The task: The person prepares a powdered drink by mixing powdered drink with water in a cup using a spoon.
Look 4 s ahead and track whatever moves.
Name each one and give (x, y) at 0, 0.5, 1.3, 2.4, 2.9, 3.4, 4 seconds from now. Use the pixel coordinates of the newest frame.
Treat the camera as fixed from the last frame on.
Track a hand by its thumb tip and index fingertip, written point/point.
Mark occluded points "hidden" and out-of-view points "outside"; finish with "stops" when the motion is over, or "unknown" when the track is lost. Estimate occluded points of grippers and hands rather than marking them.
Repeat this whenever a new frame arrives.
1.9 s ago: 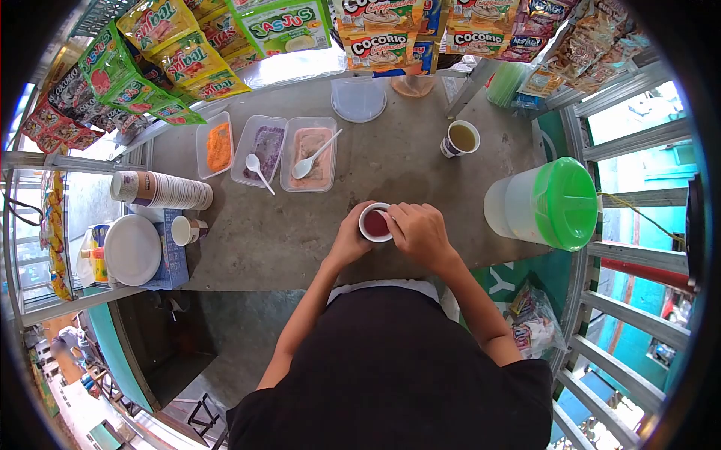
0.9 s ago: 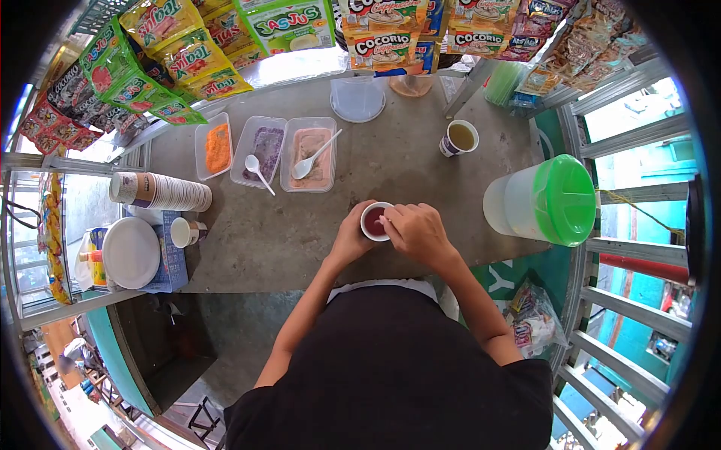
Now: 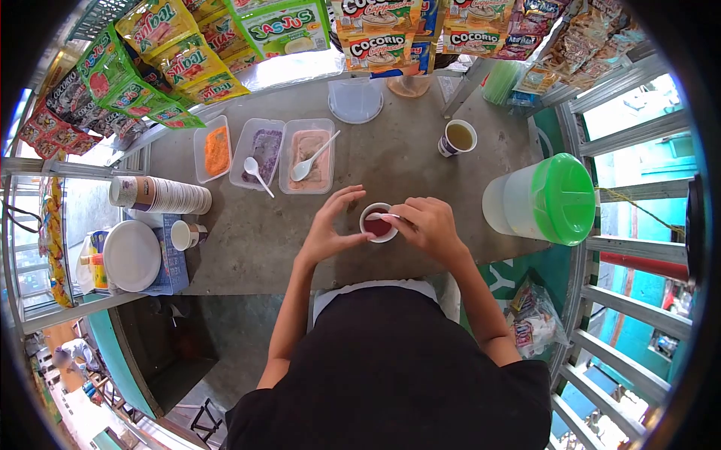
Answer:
small white plastic spoon: (385, 215) (372, 217) (367, 217) stops
plastic water pitcher with green lid: (541, 200) (541, 200) (541, 199) (480, 209) (461, 209) (445, 212) (443, 213)
left hand: (373, 237)/(362, 190) (378, 220)/(379, 209) (363, 214)/(358, 208) (361, 213)/(357, 210) (361, 214)/(357, 211) (364, 218)/(358, 212) (361, 220)/(356, 215)
right hand: (390, 218)/(395, 215) (493, 212)/(502, 207) (595, 202)/(580, 191) (504, 211)/(517, 168) (472, 210)/(491, 169) (445, 216)/(463, 175) (432, 221)/(449, 180)

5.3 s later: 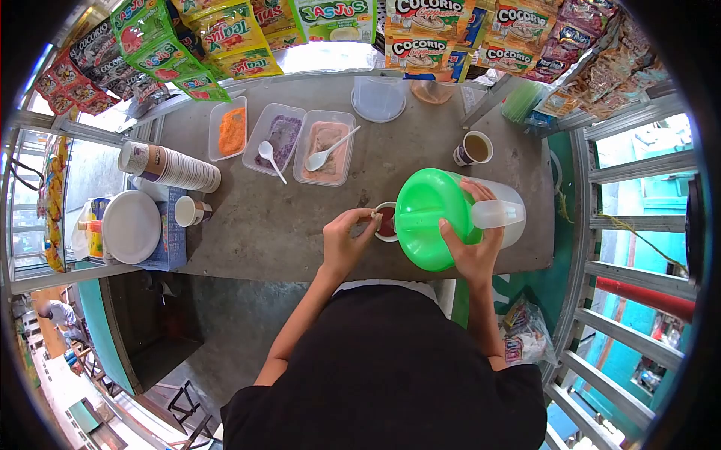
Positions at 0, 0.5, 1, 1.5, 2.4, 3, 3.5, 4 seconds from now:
plastic water pitcher with green lid: (457, 218) (458, 218) (458, 218) (459, 217) (461, 216) (480, 213) (537, 219) (539, 217)

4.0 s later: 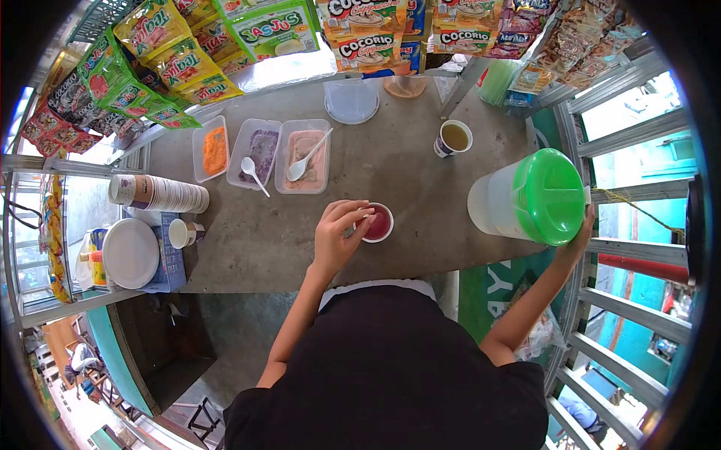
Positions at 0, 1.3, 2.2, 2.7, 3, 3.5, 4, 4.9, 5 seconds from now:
small white plastic spoon: (370, 216) (375, 225) (383, 226) (381, 227) (379, 219) (380, 218) (380, 225) (383, 221) (384, 221)
left hand: (370, 220)/(370, 211) (379, 240)/(373, 206) stops
right hand: (589, 205)/(575, 202) (387, 239)/(389, 237) (391, 236)/(392, 231) (389, 236)/(391, 233) (386, 234)/(393, 236) (387, 226)/(395, 232) (383, 229)/(392, 233) (392, 223)/(401, 232) (393, 222)/(403, 231)

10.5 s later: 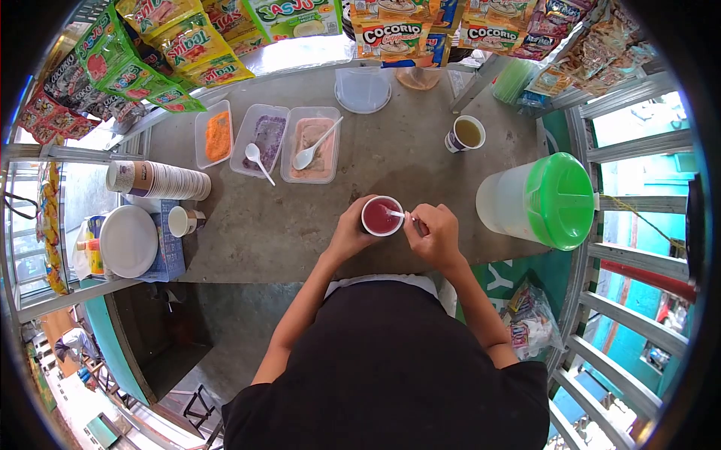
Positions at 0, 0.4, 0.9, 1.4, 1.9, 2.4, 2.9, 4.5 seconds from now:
small white plastic spoon: (398, 214) (399, 216) (395, 222) (393, 219) (384, 224) (387, 226) (392, 221) (387, 215)
right hand: (405, 218)/(415, 227) (405, 220)/(412, 226) (401, 229)/(407, 231) (397, 226)/(404, 233) (389, 237)/(395, 239) (394, 235)/(401, 237) (397, 228)/(406, 233) (391, 228)/(399, 231)

